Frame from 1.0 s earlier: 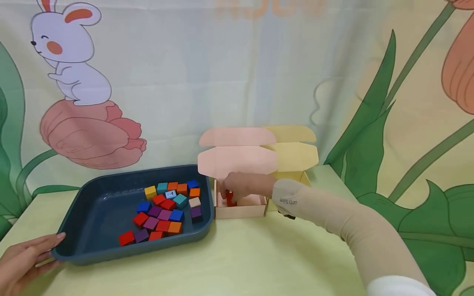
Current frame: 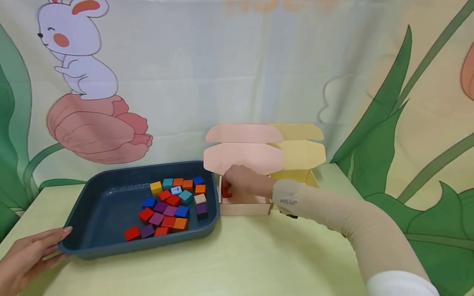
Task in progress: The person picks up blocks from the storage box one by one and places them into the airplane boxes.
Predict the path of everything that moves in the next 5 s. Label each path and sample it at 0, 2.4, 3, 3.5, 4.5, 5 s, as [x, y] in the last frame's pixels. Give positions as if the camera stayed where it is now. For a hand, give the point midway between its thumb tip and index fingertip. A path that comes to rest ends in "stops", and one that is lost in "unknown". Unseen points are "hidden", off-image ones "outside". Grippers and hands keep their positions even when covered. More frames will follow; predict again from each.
yellow cube block: [156, 187] [178, 152] [213, 161] [238, 176] [242, 191] [240, 194]
right hand: [222, 186] [177, 150] [208, 161] [231, 176] [234, 189] [232, 193]

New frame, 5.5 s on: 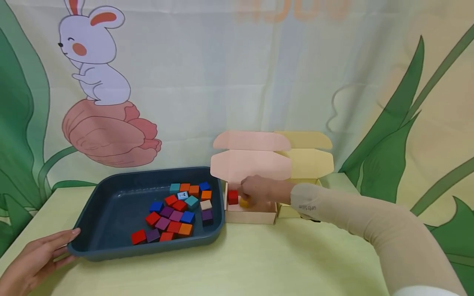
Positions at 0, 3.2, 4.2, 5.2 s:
teal cube block: [175, 188] [213, 175] [255, 190] [250, 200]
right hand: [240, 196] [211, 172] [247, 186] [239, 194]

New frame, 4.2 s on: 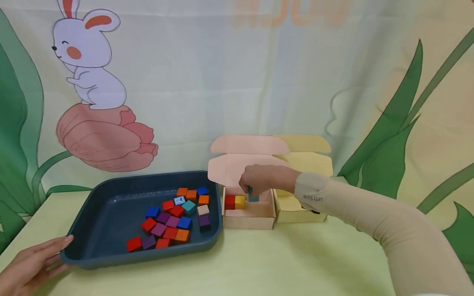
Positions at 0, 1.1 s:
teal cube block: [253, 195] [249, 205]
right hand: [246, 190] [237, 198]

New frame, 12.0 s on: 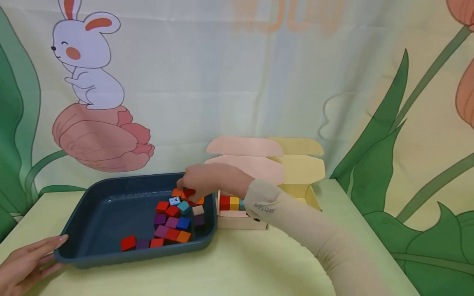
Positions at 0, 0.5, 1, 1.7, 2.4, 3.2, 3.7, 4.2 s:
red cube block: [189, 192] [231, 186] [237, 183] [233, 197] [230, 206] [231, 206] [224, 207] [222, 207]
right hand: [186, 191] [225, 184] [231, 181] [227, 193] [223, 200] [226, 200] [222, 200] [220, 201]

